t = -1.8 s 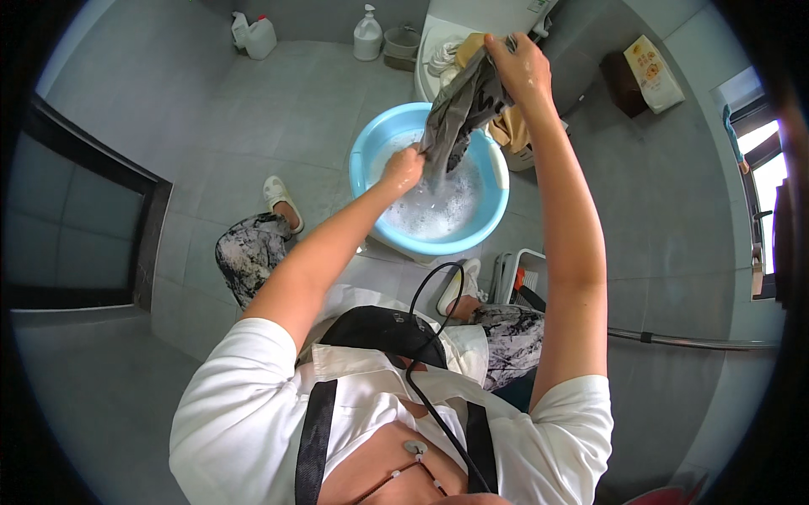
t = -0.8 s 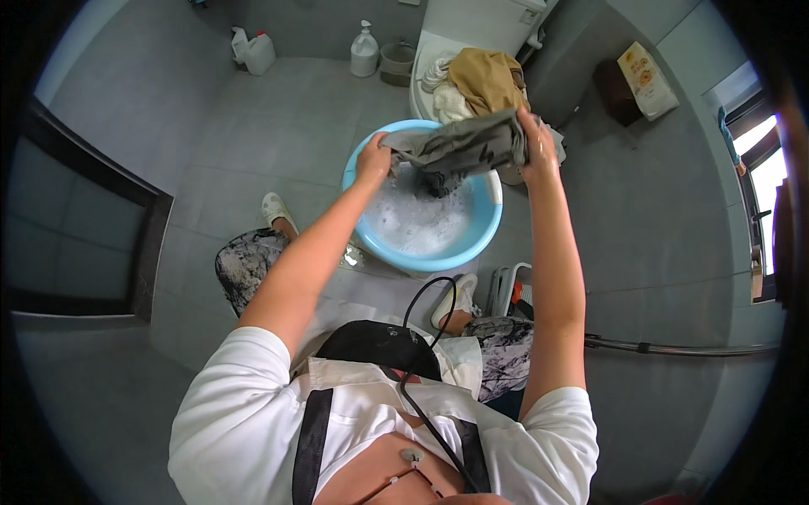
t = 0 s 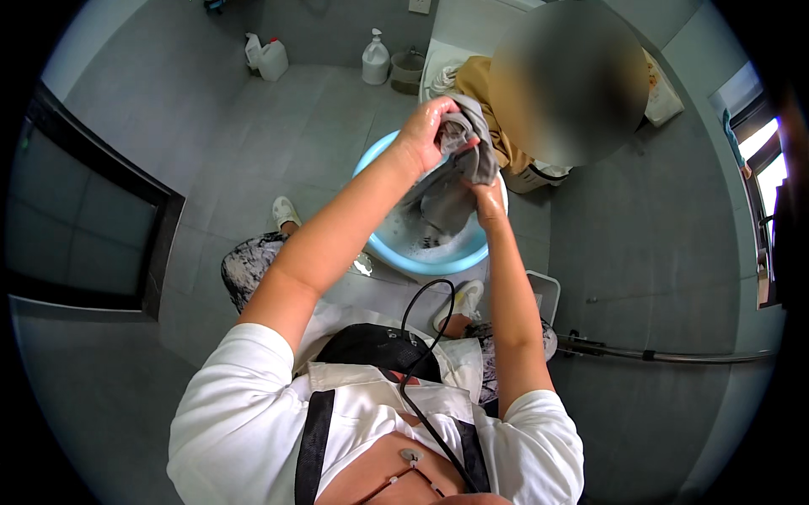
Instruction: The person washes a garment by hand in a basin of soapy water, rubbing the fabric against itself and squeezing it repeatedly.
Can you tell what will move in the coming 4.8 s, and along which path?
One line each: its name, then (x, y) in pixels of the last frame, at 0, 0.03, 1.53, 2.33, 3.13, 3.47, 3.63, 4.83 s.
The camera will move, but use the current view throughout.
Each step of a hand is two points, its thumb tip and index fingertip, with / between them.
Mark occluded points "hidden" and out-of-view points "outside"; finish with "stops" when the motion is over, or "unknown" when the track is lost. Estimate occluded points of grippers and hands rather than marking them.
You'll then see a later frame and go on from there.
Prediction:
gray shirt with black lettering: (455, 174) (463, 170) (435, 200) (436, 214) (427, 209) (427, 214) (434, 233) (424, 213)
left hand: (453, 103)/(460, 107) (450, 97)/(455, 101) (418, 160)/(437, 166) (412, 164)/(423, 170) (419, 170)/(430, 174) (425, 171)/(432, 176) (424, 180)/(429, 186) (415, 162)/(427, 161)
right hand: (465, 178)/(467, 166) (474, 176)/(474, 163) (432, 203)/(435, 177) (448, 180)/(460, 180) (414, 206)/(424, 190) (417, 205)/(427, 199) (431, 187)/(440, 187) (408, 216)/(410, 199)

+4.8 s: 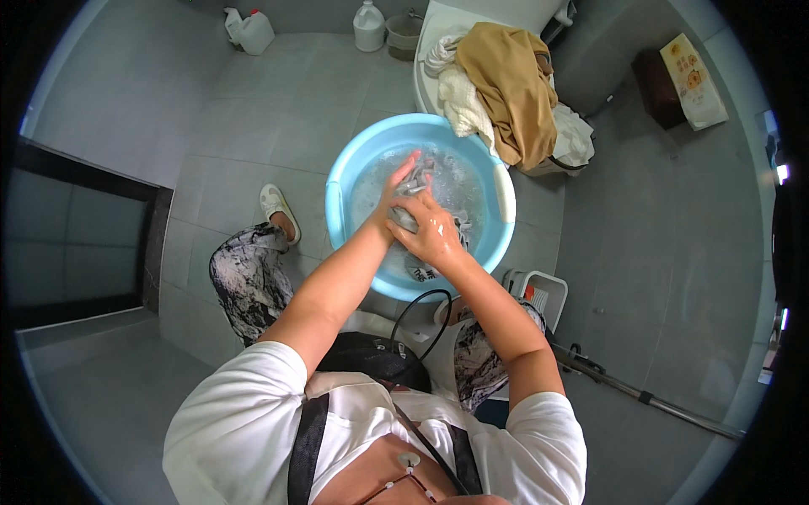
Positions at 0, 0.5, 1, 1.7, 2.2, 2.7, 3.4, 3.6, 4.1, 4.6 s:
gray shirt with black lettering: (417, 217) (417, 244) (434, 204) (426, 221) (416, 211) (430, 194) (428, 227) (432, 220) (419, 240) (434, 212)
left hand: (410, 157)/(425, 154) (413, 170)/(429, 177) (400, 153)/(407, 157) (405, 161)/(419, 171) (408, 167)/(422, 170) (381, 153)/(388, 159) (397, 225)/(398, 218) (419, 193)/(419, 192) (424, 164)/(436, 172) (402, 154)/(404, 162)
right hand: (397, 223)/(400, 203) (403, 208)/(413, 203) (457, 180)/(461, 165) (435, 192)/(429, 169) (393, 210)/(401, 198) (457, 164)/(466, 150) (448, 196)/(455, 194) (435, 178)/(449, 169) (415, 192)/(425, 201) (455, 169)/(449, 172)

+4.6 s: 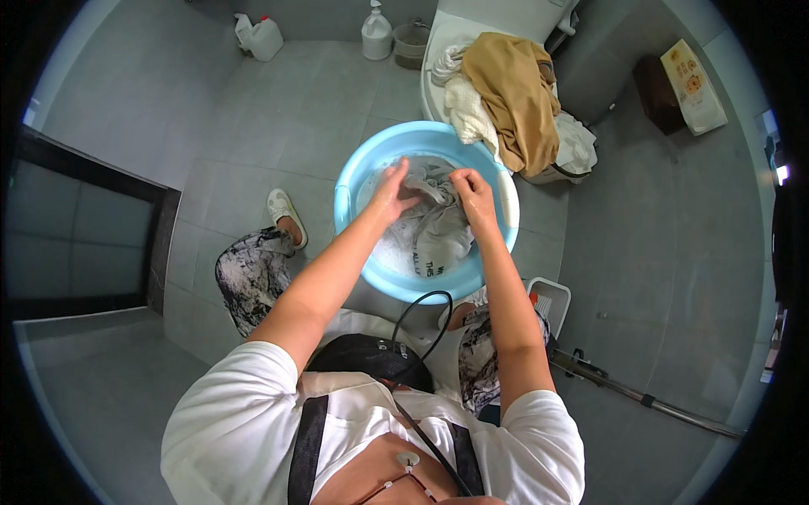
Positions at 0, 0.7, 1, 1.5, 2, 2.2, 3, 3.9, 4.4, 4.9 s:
gray shirt with black lettering: (437, 217) (433, 223) (429, 237) (418, 235) (428, 219) (421, 212) (418, 235) (442, 199) (482, 148) (505, 121)
left hand: (406, 160)/(408, 168) (420, 193)/(414, 175) (414, 182)/(409, 175) (418, 161)/(434, 165) (398, 164)/(407, 173) (377, 162)/(388, 162) (412, 164)/(424, 177) (393, 175)/(387, 166) (408, 174)/(410, 172) (404, 164)/(428, 173)
right hand: (458, 174)/(452, 178) (447, 219)/(444, 193) (449, 208)/(450, 203) (403, 209)/(411, 199) (451, 179)/(461, 178) (444, 201)/(445, 186) (415, 192)/(424, 185) (476, 179)/(470, 170) (576, 104)/(547, 74) (631, 65)/(599, 29)

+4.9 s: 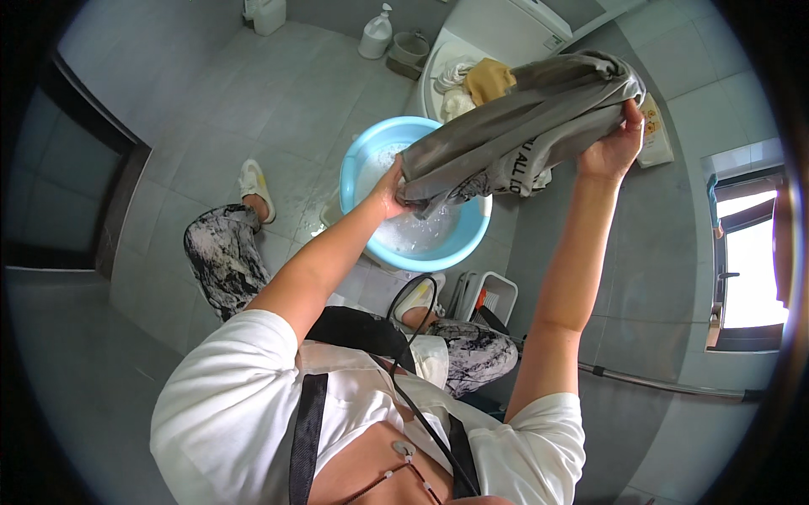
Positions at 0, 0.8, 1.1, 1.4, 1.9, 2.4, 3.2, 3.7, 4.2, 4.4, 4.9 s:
gray shirt with black lettering: (518, 129) (421, 179) (453, 148) (466, 140) (477, 150) (437, 194) (389, 242) (399, 229) (428, 205) (429, 207) (416, 214)
left hand: (400, 155)/(414, 169) (408, 108)/(424, 118) (456, 61)/(475, 74) (489, 51)/(503, 65) (438, 70)/(460, 71) (390, 146)/(388, 141) (368, 218)/(375, 207) (390, 179)/(397, 168) (415, 169)/(418, 187) (399, 153)/(408, 160) (397, 183)/(400, 188)
right hand: (633, 108)/(620, 81) (445, 204)/(461, 205) (440, 208)/(460, 163) (424, 193)/(465, 160) (496, 166)/(495, 152) (466, 180)/(471, 170) (408, 210)/(412, 204) (416, 213)/(418, 205) (450, 214)/(446, 190) (456, 235)/(452, 216) (428, 206)/(436, 185)

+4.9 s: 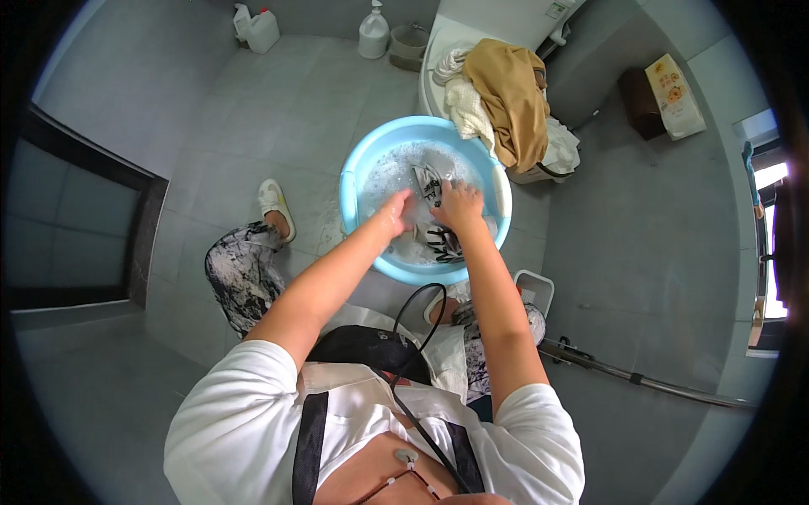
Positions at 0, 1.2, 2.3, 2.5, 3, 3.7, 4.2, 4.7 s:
gray shirt with black lettering: (434, 217) (429, 223) (426, 221) (432, 199) (416, 188) (422, 206) (417, 229) (422, 199)
left hand: (410, 187)/(416, 192) (411, 164)/(428, 172) (393, 168)/(397, 168) (392, 163)/(407, 165) (401, 147)/(420, 158) (405, 177)/(399, 160) (408, 194)/(409, 175) (405, 149)/(422, 157)
right hand: (444, 208)/(450, 184) (423, 178)/(426, 173) (440, 191)/(432, 174) (453, 182)/(441, 156) (405, 200)/(415, 182) (444, 185)/(454, 163) (435, 213)/(436, 206) (428, 187)/(435, 171)

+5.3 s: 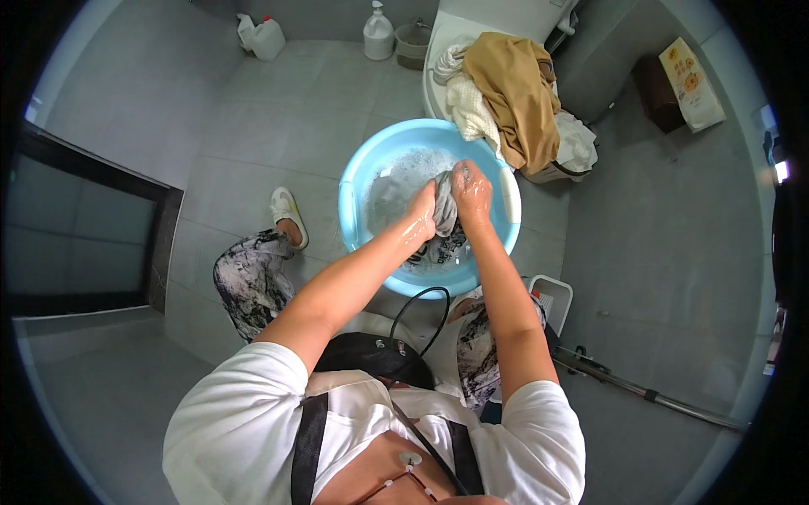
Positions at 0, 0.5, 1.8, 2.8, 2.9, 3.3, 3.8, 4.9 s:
gray shirt with black lettering: (442, 217) (434, 214) (427, 199) (426, 231) (428, 220) (412, 200) (437, 206) (416, 191)
left hand: (433, 175)/(448, 177) (418, 202)/(427, 177) (423, 154)/(430, 161) (407, 201)/(413, 189) (415, 186)/(416, 173) (404, 153)/(423, 158) (424, 172)/(436, 177) (391, 155)/(392, 152)
right hand: (453, 170)/(458, 170) (454, 211)/(451, 184) (422, 191)/(431, 178) (448, 209)/(446, 205) (444, 195)/(444, 185) (400, 215)/(403, 184) (444, 175)/(455, 180) (445, 208)/(450, 203)

